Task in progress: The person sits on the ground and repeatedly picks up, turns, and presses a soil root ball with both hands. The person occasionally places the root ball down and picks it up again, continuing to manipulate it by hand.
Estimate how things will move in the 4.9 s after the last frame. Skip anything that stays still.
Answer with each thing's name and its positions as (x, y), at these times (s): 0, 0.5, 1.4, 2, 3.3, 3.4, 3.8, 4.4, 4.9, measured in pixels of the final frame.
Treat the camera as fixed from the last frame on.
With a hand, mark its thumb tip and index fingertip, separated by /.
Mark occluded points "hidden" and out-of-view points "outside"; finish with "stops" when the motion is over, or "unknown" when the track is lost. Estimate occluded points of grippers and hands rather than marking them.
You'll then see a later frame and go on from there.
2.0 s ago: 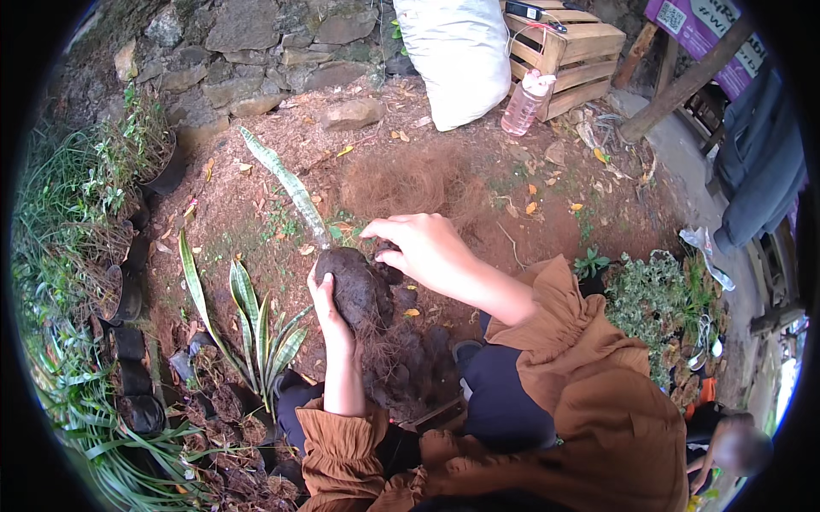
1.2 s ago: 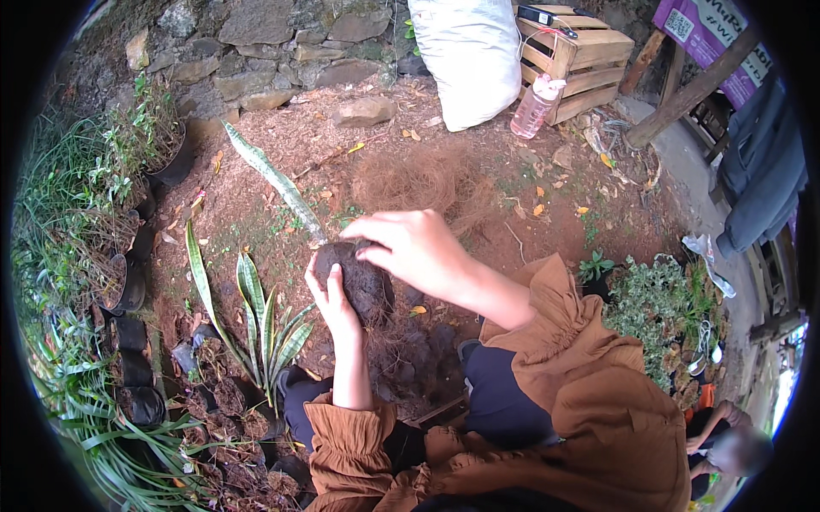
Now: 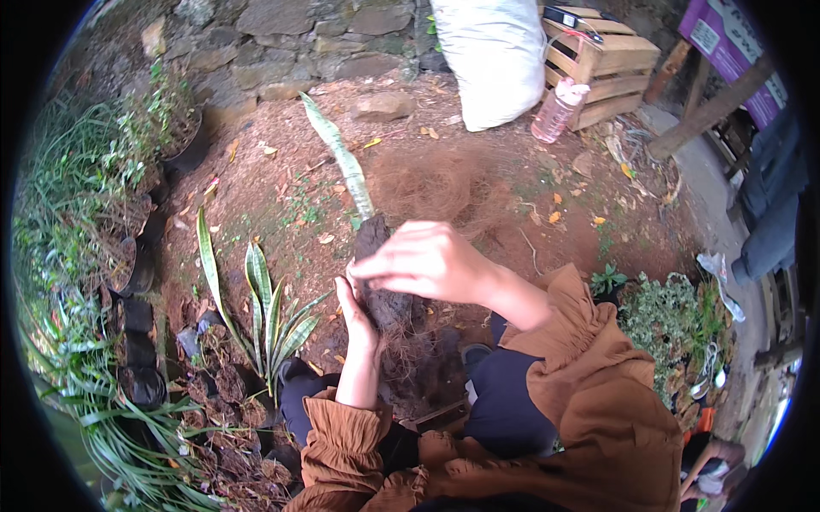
snake plant with soil root ball: (382, 279) (374, 273) (363, 273) (353, 272) (376, 279) (373, 279) (367, 292) (344, 306) (383, 298)
small fibrous soil clump: hidden hidden hidden (442, 231) (449, 234) (470, 211) (434, 227) (418, 242) (423, 231)
left hand: (335, 272)/(352, 251) (373, 276)/(363, 254) (360, 268)/(335, 244) (333, 271)/(326, 249) (350, 274)/(349, 253) (347, 275)/(347, 255) (338, 286)/(339, 256) (330, 296)/(315, 264) (347, 295)/(359, 263)
right hand: (379, 288)/(361, 277) (396, 315)/(380, 308) (421, 317)/(412, 308) (448, 242)/(454, 221) (462, 231)/(451, 224) (476, 213)/(467, 202) (444, 230)/(427, 211) (427, 233)/(409, 221) (424, 246)/(421, 216)

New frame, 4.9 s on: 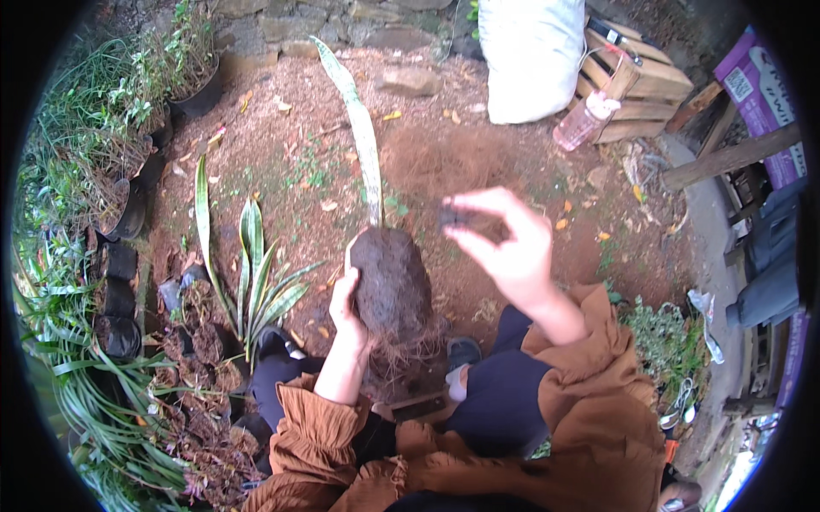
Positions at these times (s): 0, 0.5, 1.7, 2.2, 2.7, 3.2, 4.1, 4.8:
snake plant with soil root ball: (389, 279) (402, 264) (404, 274) (388, 265) (396, 263) (399, 268) (404, 276) (395, 275)
small fibrous soil clump: (454, 216) (415, 227) hidden hidden hidden hidden hidden hidden
left hand: (353, 270)/(369, 237) (364, 261)/(391, 220) (397, 276)/(391, 223) (370, 256)/(375, 224) (366, 250)/(380, 215) (361, 252)/(381, 220) (384, 276)/(389, 228) (360, 269)/(384, 245)
right hand: (451, 232)/(456, 200) (423, 276)/(413, 234) (408, 303)/(400, 269) (403, 301)/(396, 258) (408, 296)/(403, 241) (411, 310)/(405, 248) (431, 293)/(424, 225) (425, 268)/(413, 236)

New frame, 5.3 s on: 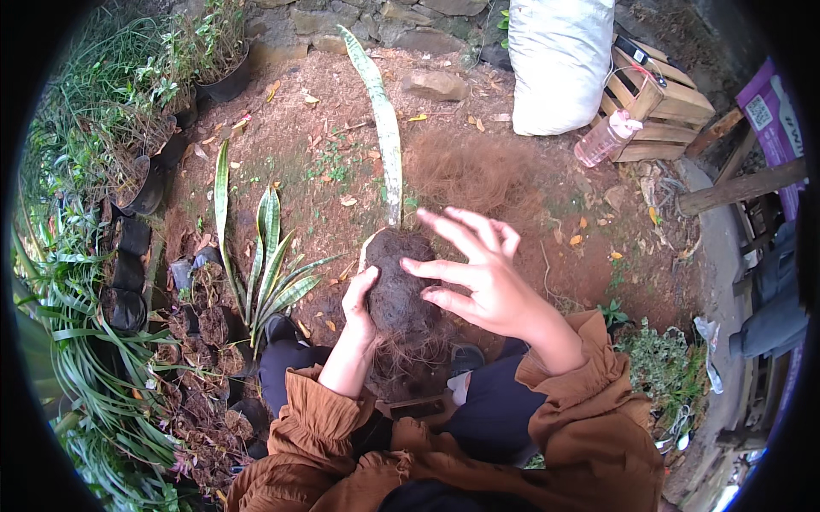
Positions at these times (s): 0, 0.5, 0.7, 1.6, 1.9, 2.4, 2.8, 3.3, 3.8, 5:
left hand: (372, 271)/(395, 242) (379, 269)/(390, 230) (374, 268)/(385, 229) (371, 266)/(380, 225) (371, 272)/(374, 225) (358, 259)/(376, 225) (368, 259)/(377, 226) (359, 244)/(385, 221) (357, 247)/(384, 228) (349, 266)/(376, 243)
right hand: (433, 293)/(413, 261) (420, 323)/(427, 227) (418, 325)/(432, 220) (403, 338)/(406, 221) (399, 343)/(397, 225) (397, 348)/(386, 240) (407, 352)/(391, 254) (424, 340)/(419, 233) (429, 315)/(450, 208) (421, 329)/(428, 229)

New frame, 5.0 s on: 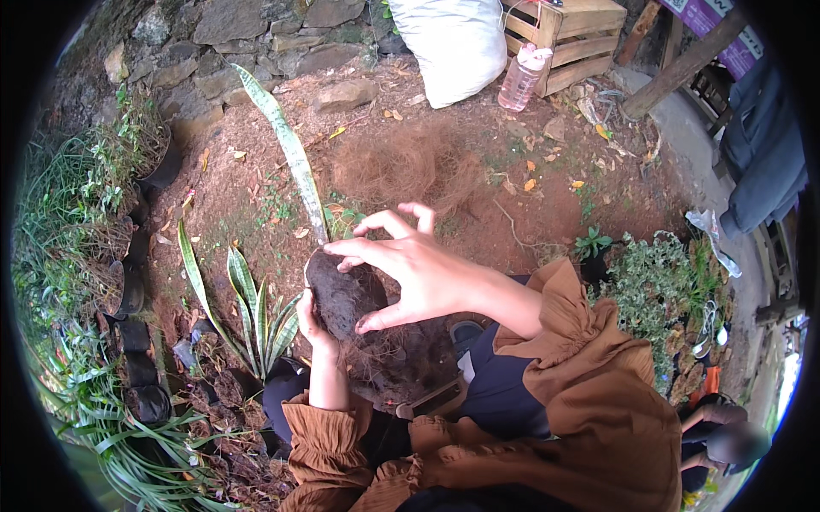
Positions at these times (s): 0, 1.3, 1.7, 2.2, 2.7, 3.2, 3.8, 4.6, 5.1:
snake plant with soil root ball: (346, 289) (344, 284) (346, 283) (332, 283) (293, 265) (282, 269) (272, 292) (286, 287) (288, 292)
left hand: (298, 292)/(320, 262) (304, 274)/(323, 255) (309, 276)/(331, 253) (285, 274)/(302, 257) (256, 254)/(278, 235) (245, 253)/(266, 242) (237, 274)/(256, 265) (244, 265)/(264, 263) (245, 273)/(264, 265)
right hand: (362, 325)/(330, 235) (370, 324)/(332, 241) (370, 321)/(334, 238) (358, 268)/(346, 199) (442, 289)/(434, 269) (427, 358)/(421, 337) (405, 344)/(421, 328) (412, 346)/(405, 341) (413, 349)/(418, 344)

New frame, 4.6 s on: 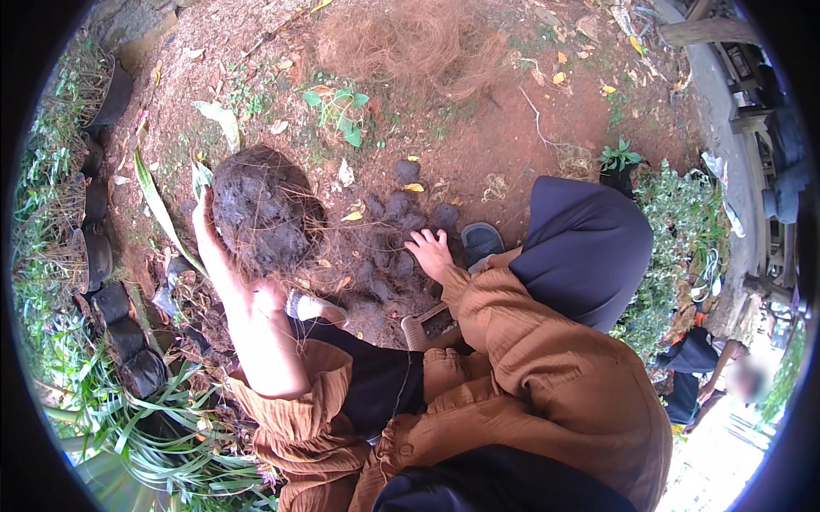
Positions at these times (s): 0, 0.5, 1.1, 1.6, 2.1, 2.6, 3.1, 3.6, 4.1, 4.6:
snake plant with soil root ball: (263, 210) (266, 217) (252, 227) (244, 234) (261, 217) (255, 220) (256, 221) (259, 215) stops
left hand: (198, 196)/(230, 181) (200, 207)/(229, 184) (185, 229)/(215, 189) (173, 235)/(201, 208) (186, 225)/(205, 196) (188, 222)/(200, 197) (182, 214)/(210, 192) (207, 215)/(202, 190) (185, 204)/(210, 181) (210, 208)/(207, 174)
right hand: (417, 250)/(408, 244) (417, 252)/(421, 246) (405, 254)/(401, 244) (408, 263)/(401, 248) (411, 263)/(402, 248) (421, 235)/(424, 232) (425, 235)/(436, 231) (413, 250)/(414, 242) (426, 261)/(429, 245) (413, 264)/(415, 246)

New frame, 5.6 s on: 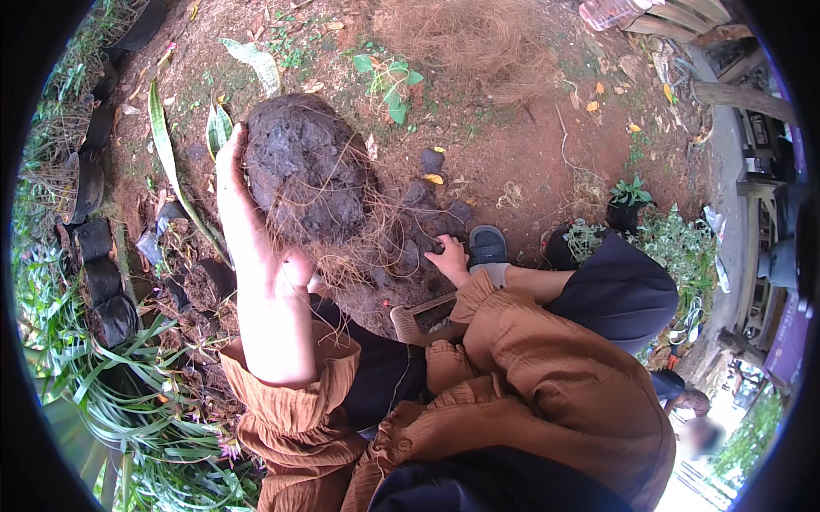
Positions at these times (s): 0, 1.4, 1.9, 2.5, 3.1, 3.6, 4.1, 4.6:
snake plant with soil root ball: (305, 169) (348, 140) (383, 142) (385, 129) (382, 99) (404, 104) (406, 102) (406, 97)
oblong lump of wet soil: (433, 247) (580, 144) (456, 91) (439, 131) (463, 101) (461, 122) (453, 129) hidden
left hand: (230, 133)/(270, 126) (281, 102)/(318, 88) (313, 118)/(365, 94) (312, 148)/(355, 101) (401, 151)/(317, 70) (426, 162)/(336, 63) (383, 158)/(336, 68) (395, 118)/(349, 55)
right hand: (427, 256)/(438, 239) (584, 166)/(602, 116) (439, 115)/(427, 68) (430, 167)/(421, 108) (466, 123)/(481, 85) (476, 137)/(496, 106) (487, 128)/(497, 88) (495, 128)/(502, 87)

